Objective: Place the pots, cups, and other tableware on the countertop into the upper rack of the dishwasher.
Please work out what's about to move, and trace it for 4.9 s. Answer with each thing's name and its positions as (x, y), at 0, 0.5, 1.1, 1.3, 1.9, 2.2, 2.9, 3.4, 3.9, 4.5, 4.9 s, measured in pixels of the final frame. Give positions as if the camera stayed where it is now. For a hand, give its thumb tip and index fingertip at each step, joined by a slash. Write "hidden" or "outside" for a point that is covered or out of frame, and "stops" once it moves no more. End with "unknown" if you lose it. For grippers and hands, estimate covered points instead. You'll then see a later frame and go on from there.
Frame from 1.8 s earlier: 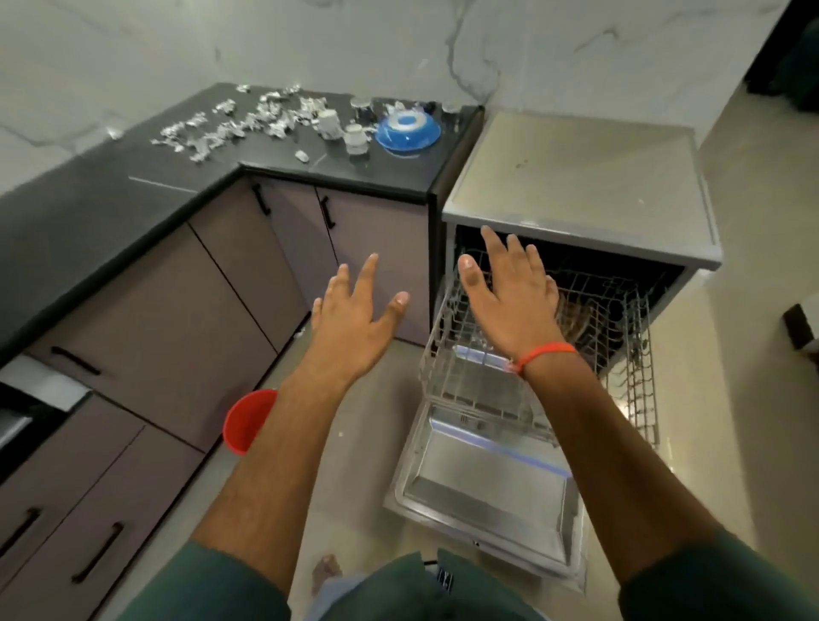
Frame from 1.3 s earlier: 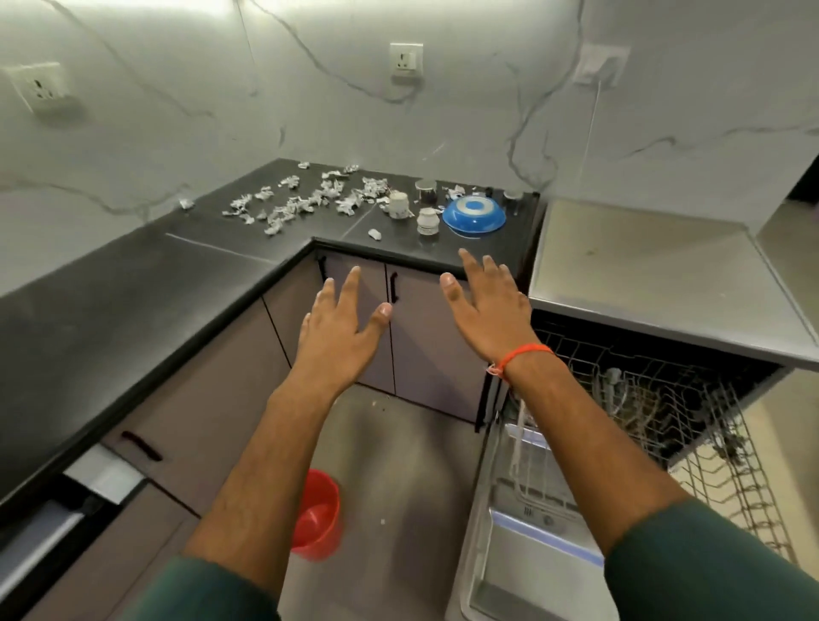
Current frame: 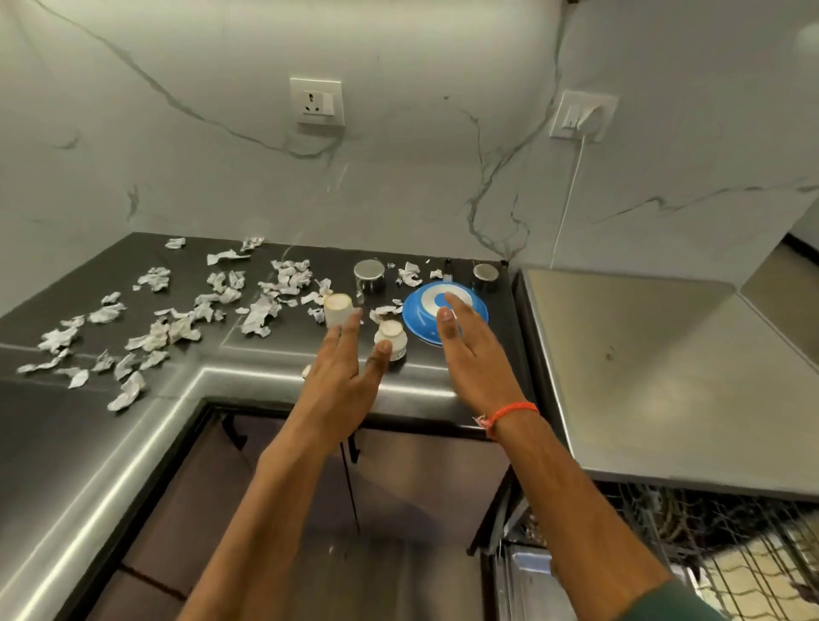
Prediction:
blue frying pan: (442, 310) (442, 310) (444, 311) (444, 314) (442, 302) (455, 299) (501, 328) (572, 400) (698, 527) outside outside
left hand: (387, 339)/(358, 301) (415, 278)/(392, 264) (416, 276)/(396, 280) (412, 278)/(395, 282) (400, 291)/(389, 292) (398, 283)/(389, 284) (466, 264)/(474, 280) (544, 330)/(550, 341) (668, 428)/(671, 441) (786, 584)/(796, 611) (735, 620)/outside
right hand: (442, 304)/(443, 290) (463, 265)/(465, 265) (469, 279)/(476, 291) (462, 290)/(476, 295) (470, 270)/(465, 262) (484, 261)/(484, 255) (554, 290)/(544, 283) (657, 406)/(638, 395) outside/(815, 554) outside outside

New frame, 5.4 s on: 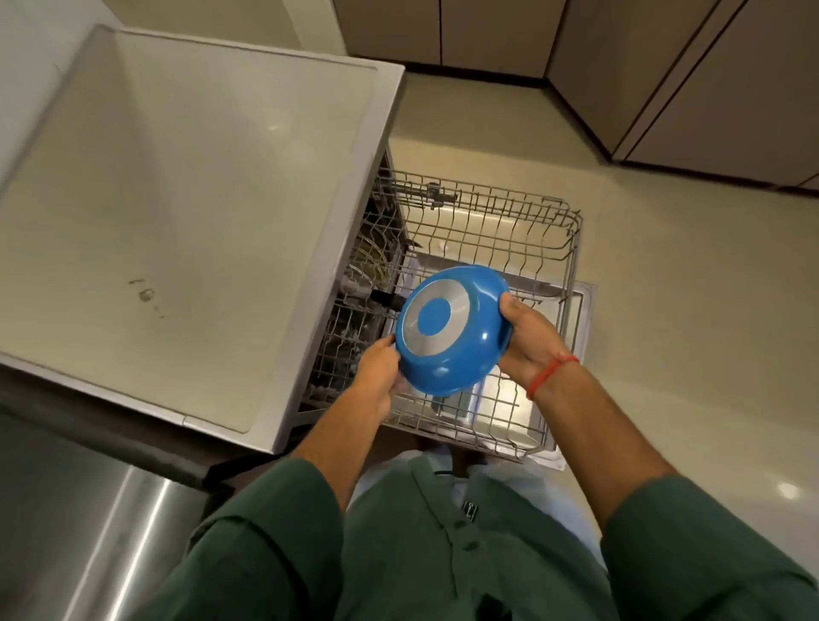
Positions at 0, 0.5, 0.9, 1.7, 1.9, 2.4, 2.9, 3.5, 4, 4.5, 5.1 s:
blue frying pan: (450, 329) (440, 313) (447, 312) (460, 314) stops
left hand: (398, 355)/(406, 335) (407, 349)/(397, 328) (425, 349)/(413, 331) (447, 351)/(433, 336) (445, 350)/(430, 334) (424, 344)/(410, 318) (364, 346)/(318, 312) (39, 532)/outside outside outside outside
right hand: (501, 297)/(479, 296) (477, 281)/(466, 279) (486, 290)/(474, 286) (512, 300)/(507, 297) (507, 296)/(501, 293) (460, 313)/(463, 309) (412, 299)/(412, 282) (139, 403)/(133, 377) outside outside outside

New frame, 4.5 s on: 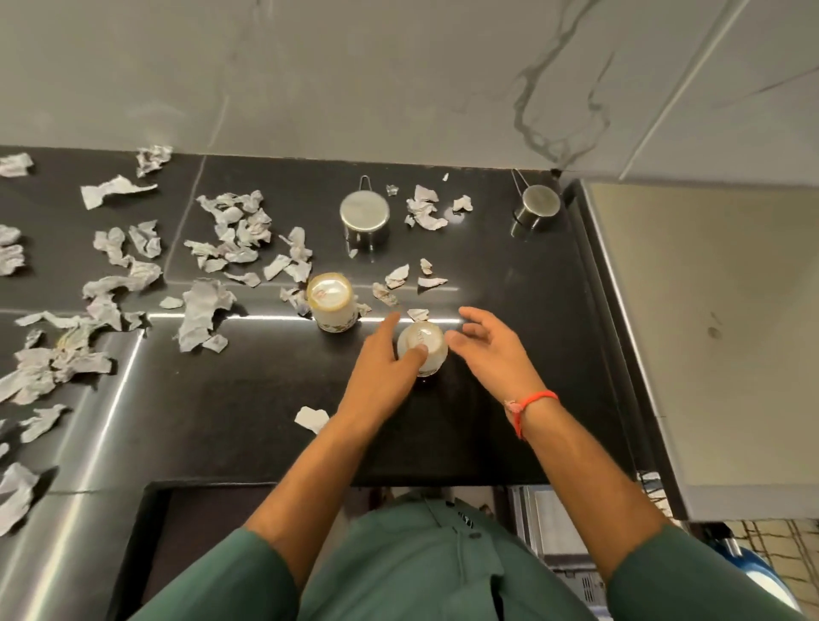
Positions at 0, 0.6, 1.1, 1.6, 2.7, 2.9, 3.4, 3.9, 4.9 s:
small white teacup: (422, 347) (427, 351) (534, 407) (729, 559) outside outside outside outside hidden
left hand: (428, 346)/(404, 308) (424, 352)/(428, 330) (562, 426)/(548, 382) (755, 590)/(770, 557) outside outside outside outside outside/(817, 442)
right hand: (446, 334)/(457, 308) (416, 384)/(433, 325) (528, 434)/(551, 389) (738, 594)/(771, 570) outside outside outside outside outside

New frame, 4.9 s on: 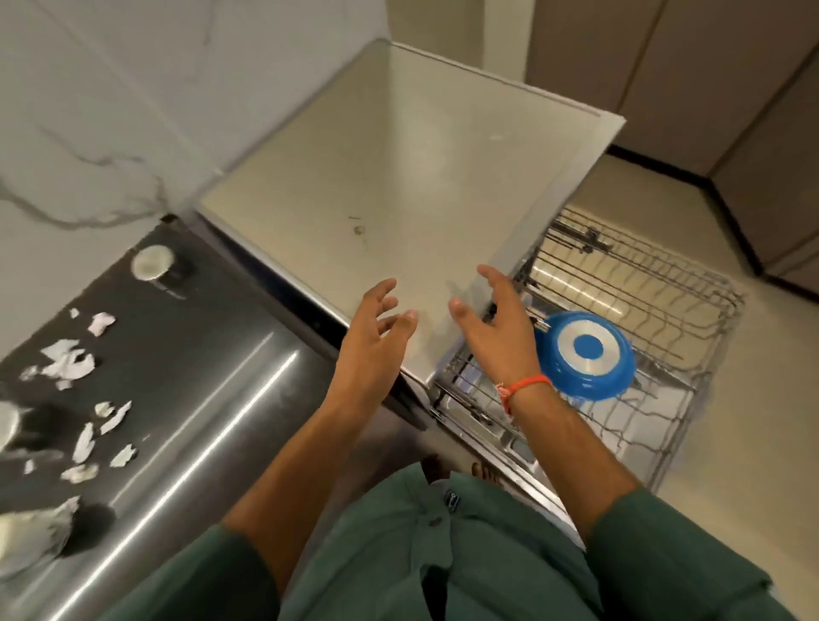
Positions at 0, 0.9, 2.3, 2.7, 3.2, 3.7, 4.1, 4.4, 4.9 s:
white cup with yellow-edged base: (28, 538) (28, 538) outside (64, 467) (189, 395) (387, 353) (485, 344) (528, 372) (541, 382)
left hand: (411, 308)/(396, 276) (79, 487)/(36, 470) outside outside (128, 436)/(125, 409) (351, 365)/(359, 345) (455, 343)/(466, 324) (503, 361)/(520, 346) (530, 387)/(543, 372)
right hand: (453, 298)/(476, 264) (156, 429)/(149, 382) outside (24, 521)/(16, 460) (150, 443)/(160, 373) (353, 376)/(390, 325) (447, 355)/(499, 320) (491, 374)/(547, 353) (515, 385)/(550, 368)

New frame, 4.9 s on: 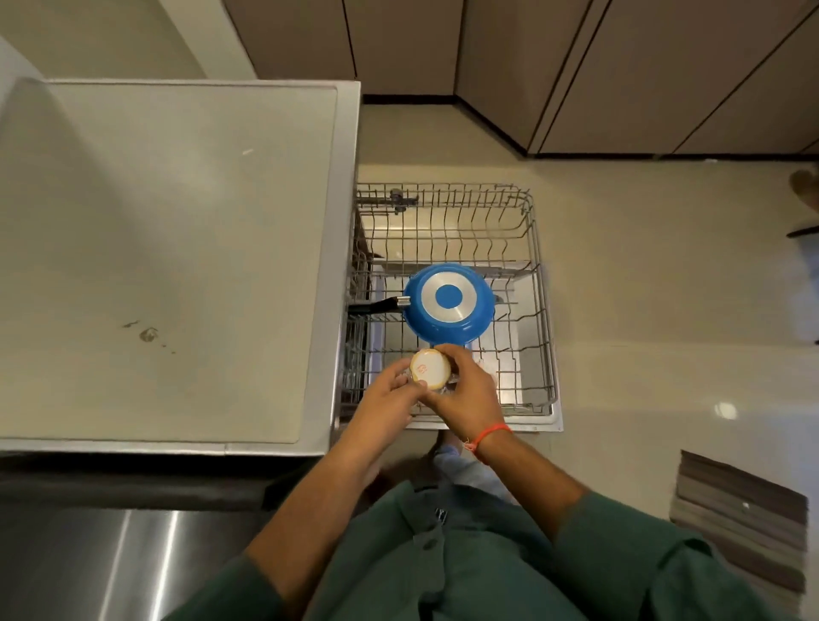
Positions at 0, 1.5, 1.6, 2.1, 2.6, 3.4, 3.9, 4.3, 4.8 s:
white cup with yellow-edged base: (430, 370) (419, 383) stops
left hand: (424, 386)/(426, 365) (424, 375)/(414, 367) (422, 376)/(409, 367) (348, 417)/(331, 379) (129, 499)/(97, 474) outside outside outside outside
right hand: (411, 390)/(430, 355) (420, 396)/(420, 357) (419, 390)/(426, 352) (385, 353)/(395, 318) (190, 403)/(174, 356) outside outside outside outside

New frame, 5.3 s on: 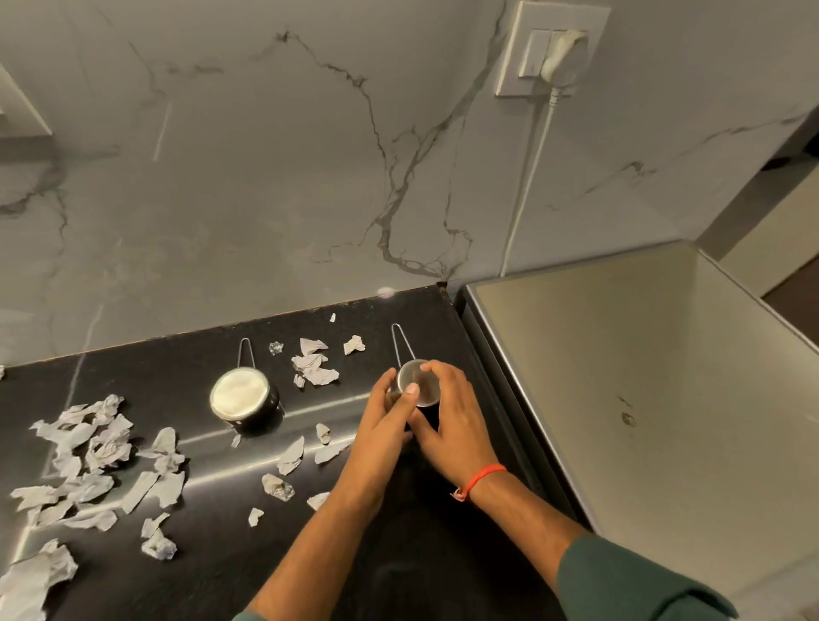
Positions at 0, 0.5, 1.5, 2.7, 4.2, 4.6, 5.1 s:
small steel pot with wire handle: (417, 384) (519, 475) outside outside outside stops
left hand: (416, 386)/(400, 366) (509, 472)/(528, 446) outside outside outside outside outside
right hand: (410, 412)/(421, 369) (495, 497)/(539, 444) outside outside outside outside outside

